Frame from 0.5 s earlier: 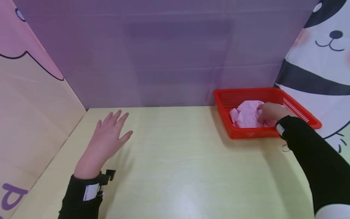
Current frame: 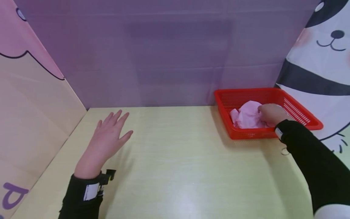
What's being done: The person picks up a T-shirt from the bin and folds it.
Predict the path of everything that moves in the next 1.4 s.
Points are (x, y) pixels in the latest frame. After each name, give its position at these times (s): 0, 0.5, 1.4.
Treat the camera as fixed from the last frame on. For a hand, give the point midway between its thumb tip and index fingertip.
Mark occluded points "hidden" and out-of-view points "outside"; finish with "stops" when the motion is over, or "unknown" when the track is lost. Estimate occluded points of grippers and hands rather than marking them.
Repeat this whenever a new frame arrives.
pink T-shirt: hidden (253, 112) (266, 96)

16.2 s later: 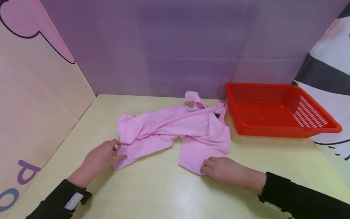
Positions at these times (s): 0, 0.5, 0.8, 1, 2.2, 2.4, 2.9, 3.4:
left hand: (124, 154) (123, 158) (118, 141) (115, 134) (121, 151) (120, 151) (119, 149) (119, 128)
right hand: (207, 172) (219, 142) (230, 125) (238, 116) (229, 157) (230, 156) (230, 153) (237, 127)

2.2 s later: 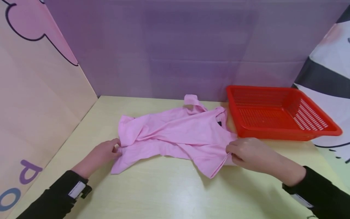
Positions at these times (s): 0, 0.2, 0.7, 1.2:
left hand: (122, 152) (121, 152) (120, 150) (121, 129)
right hand: (230, 158) (230, 158) (231, 155) (238, 129)

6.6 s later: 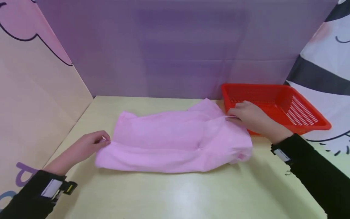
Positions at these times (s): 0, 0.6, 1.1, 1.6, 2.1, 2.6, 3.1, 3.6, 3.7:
left hand: (111, 144) (117, 144) (105, 148) (129, 158) (126, 157) (129, 151) (142, 147) (139, 127) unknown
right hand: (229, 122) (224, 116) (243, 144) (238, 148) (246, 145) (242, 151) (214, 149) (210, 128) unknown

